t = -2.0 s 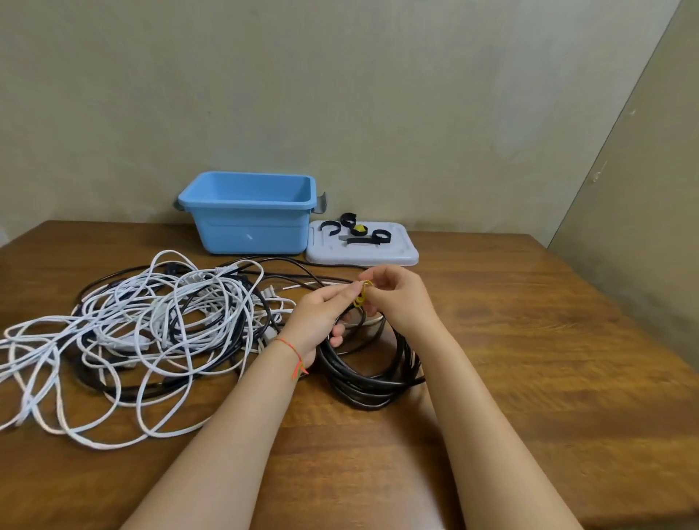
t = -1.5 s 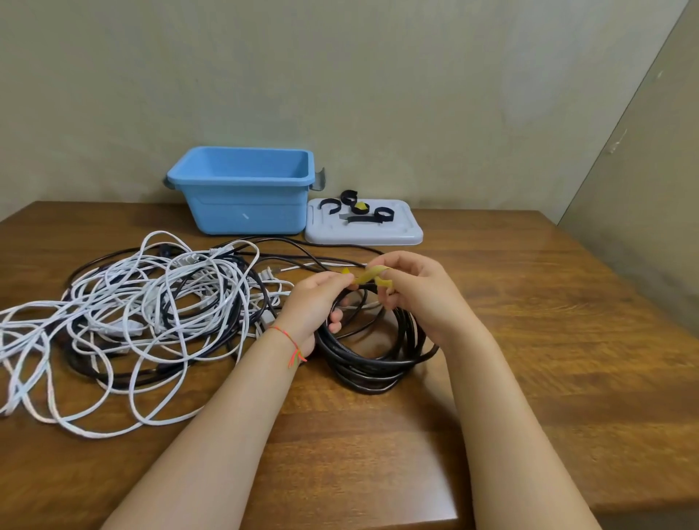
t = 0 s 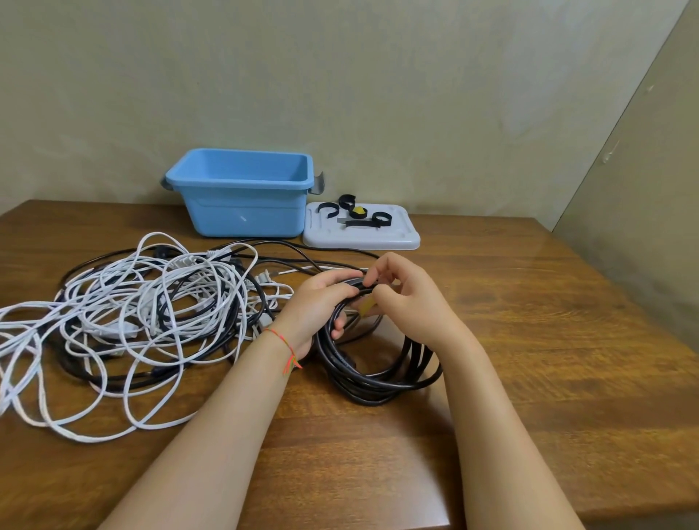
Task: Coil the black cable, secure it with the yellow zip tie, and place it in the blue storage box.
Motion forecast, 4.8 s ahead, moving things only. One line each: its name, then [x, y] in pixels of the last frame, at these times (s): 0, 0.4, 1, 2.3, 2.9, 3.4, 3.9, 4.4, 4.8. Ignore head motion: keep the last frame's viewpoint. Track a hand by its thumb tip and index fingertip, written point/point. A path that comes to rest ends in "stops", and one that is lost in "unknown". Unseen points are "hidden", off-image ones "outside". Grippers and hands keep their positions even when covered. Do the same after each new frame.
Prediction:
coiled thick black cable: [376, 345] [377, 345] [382, 348] [384, 347] [385, 340] [387, 317] [383, 329] stops
yellow strap tie: [369, 303] [370, 294] [363, 276] [369, 285] [393, 267] [412, 254] [413, 273] [407, 283] [408, 271]
left hand: [354, 288]/[364, 272] [352, 286]/[364, 272] [369, 285]/[369, 273] [370, 279]/[375, 270] [395, 263]/[388, 258] [413, 256]/[410, 240] [413, 276]/[418, 257] [416, 266]/[416, 250] [412, 263]/[415, 251]
right hand: [377, 289]/[367, 283] [377, 278]/[367, 273] [368, 254]/[349, 253] [375, 288]/[360, 287] [392, 258]/[384, 255] [415, 234]/[399, 235] [428, 253]/[417, 254] [417, 233]/[407, 232] [417, 229]/[411, 235]

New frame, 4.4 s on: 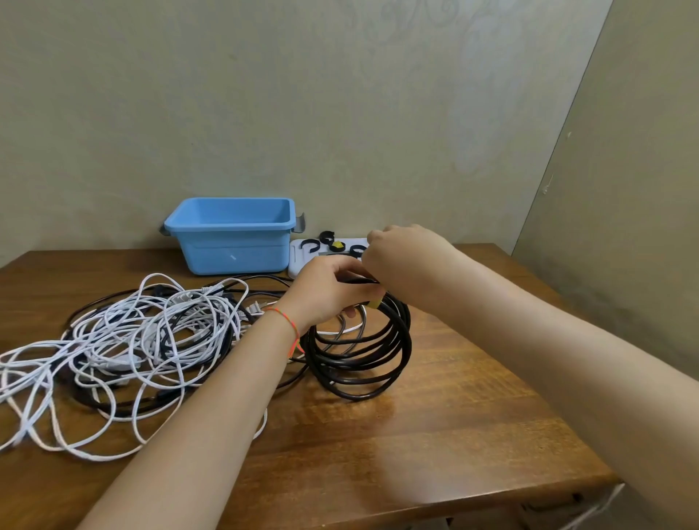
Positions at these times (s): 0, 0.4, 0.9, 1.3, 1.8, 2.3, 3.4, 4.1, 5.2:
coiled thick black cable: [357, 341] [356, 339] [357, 337] [356, 336] [351, 338] [351, 338] [346, 335] [345, 339] [346, 331]
yellow strap tie: [375, 302] [375, 292] [378, 279] [381, 274] [363, 286] [363, 290] [354, 285] [377, 301] [360, 278]
left hand: [380, 287]/[381, 274] [378, 285]/[380, 275] [377, 279]/[379, 273] [374, 285]/[376, 275] [363, 288]/[368, 277] [362, 278]/[357, 274] [351, 273]/[358, 263] [361, 272]/[359, 272] [356, 288]/[353, 275]
right hand: [379, 260]/[373, 260] [379, 257]/[376, 262] [389, 257]/[386, 259] [377, 270]/[382, 264] [358, 274]/[357, 291] [362, 279]/[358, 286] [354, 275]/[351, 266] [371, 307]/[372, 304] [361, 270]/[366, 266]

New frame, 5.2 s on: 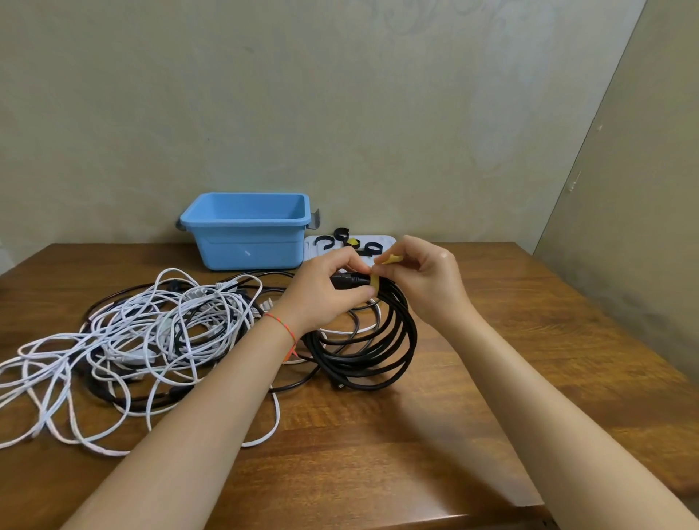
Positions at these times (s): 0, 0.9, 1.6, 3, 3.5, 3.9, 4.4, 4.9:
coiled thick black cable: [362, 332] [364, 337] [362, 338] [383, 290] [284, 211] [256, 171] [257, 204] [260, 217]
yellow strap tie: [377, 278] [374, 279] [374, 296] [370, 236] [276, 191] [220, 165] hidden hidden
left hand: [373, 288]/[370, 275] [381, 294]/[368, 277] [372, 306]/[368, 276] [373, 254]/[369, 229] [241, 191]/[244, 194] [224, 172]/[225, 170] [232, 208]/[230, 210] [237, 226]/[235, 233]
right hand: [378, 269]/[383, 265] [375, 278]/[375, 269] [369, 283]/[367, 287] [399, 259]/[390, 253] [312, 215]/[310, 232] [292, 177]/[288, 181] [288, 201]/[289, 199] [290, 216]/[292, 225]

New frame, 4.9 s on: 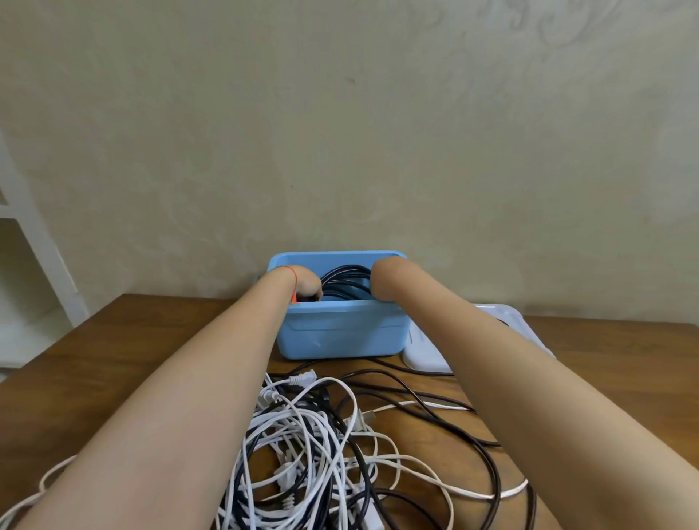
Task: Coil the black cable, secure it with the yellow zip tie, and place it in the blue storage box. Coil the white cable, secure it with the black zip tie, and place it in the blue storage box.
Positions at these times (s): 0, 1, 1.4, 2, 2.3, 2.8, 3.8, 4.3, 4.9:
coiled thick black cable: [345, 284] [360, 276] stops
white extension cable: hidden hidden [359, 419] [544, 433] [484, 490] [476, 448] [382, 489] outside [611, 524]
tangle of white and black cables: [295, 454] [295, 454] [295, 454] [295, 454] [295, 454] [229, 483] [222, 481] [224, 471] [227, 486]
left hand: [317, 293]/[315, 304] [320, 290]/[315, 288] [332, 385]/[339, 340] [383, 358]/[376, 404] [381, 425]/[379, 441] [381, 470]/[365, 418] [306, 393]/[296, 415] [338, 429]/[322, 395] [400, 450]/[409, 456]
right hand: [383, 284]/[384, 295] [371, 295]/[381, 303] [361, 339]/[364, 368] [665, 370]/[633, 350] [469, 463]/[448, 433] [471, 438]/[476, 456] [354, 490]/[367, 482] [500, 388]/[495, 399] [448, 483]/[450, 483]

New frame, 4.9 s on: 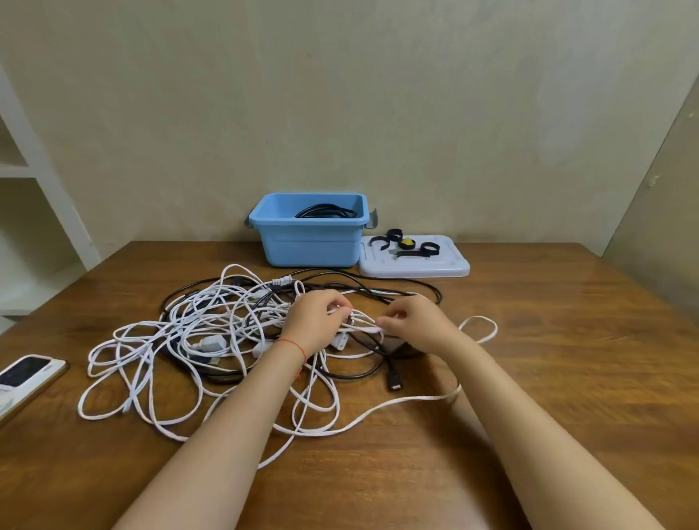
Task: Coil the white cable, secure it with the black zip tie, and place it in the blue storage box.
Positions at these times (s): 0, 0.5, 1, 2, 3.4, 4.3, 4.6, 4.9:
white extension cable: [464, 326] [466, 324] [466, 328] [475, 328] [603, 359] [546, 318] [553, 328] [550, 317]
left hand: [346, 304]/[352, 308] [369, 308]/[368, 306] [350, 304]/[349, 308] [354, 309]/[361, 303] [395, 309]/[385, 330] [353, 300]/[350, 311] [356, 295]/[362, 300] [358, 299]/[364, 304]
right hand: [375, 317]/[378, 321] [390, 300]/[385, 299] [404, 286]/[399, 285] [376, 313]/[367, 290] [451, 286]/[452, 287] [455, 273]/[454, 276] [456, 290]/[457, 270] [370, 307]/[365, 303]

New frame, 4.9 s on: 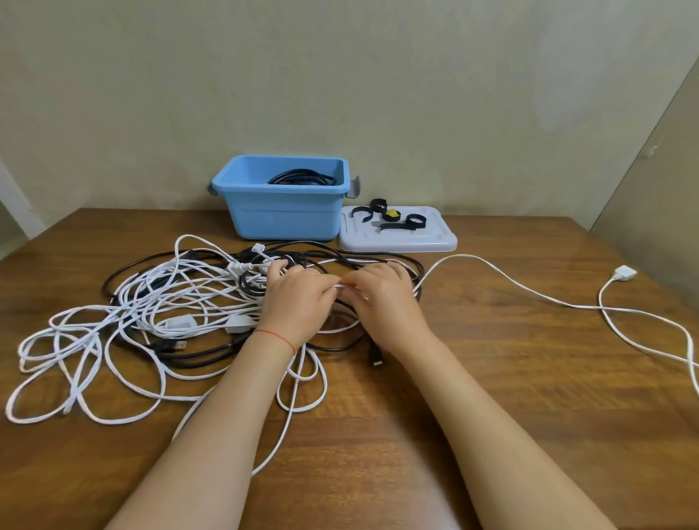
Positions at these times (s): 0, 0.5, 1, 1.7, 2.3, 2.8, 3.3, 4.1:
white extension cable: [546, 299] [559, 290] [555, 290] [556, 289] [575, 296] [576, 293] [606, 308] [599, 300]
tangle of white and black cables: [191, 315] [191, 313] [199, 315] [205, 318] [202, 319] [198, 318] [215, 314] [182, 307]
left hand: [337, 277]/[343, 283] [327, 271]/[332, 277] [339, 279]/[341, 279] [322, 290]/[313, 291] [313, 247]/[320, 246] [339, 266]/[305, 220] [371, 304]/[379, 288] [386, 260]/[388, 284]
right hand: [349, 286]/[344, 282] [459, 275]/[452, 254] [408, 264]/[406, 272] [321, 284]/[328, 283] [341, 259]/[341, 266] [370, 231]/[357, 240] [446, 266]/[439, 278] [406, 270]/[415, 272]

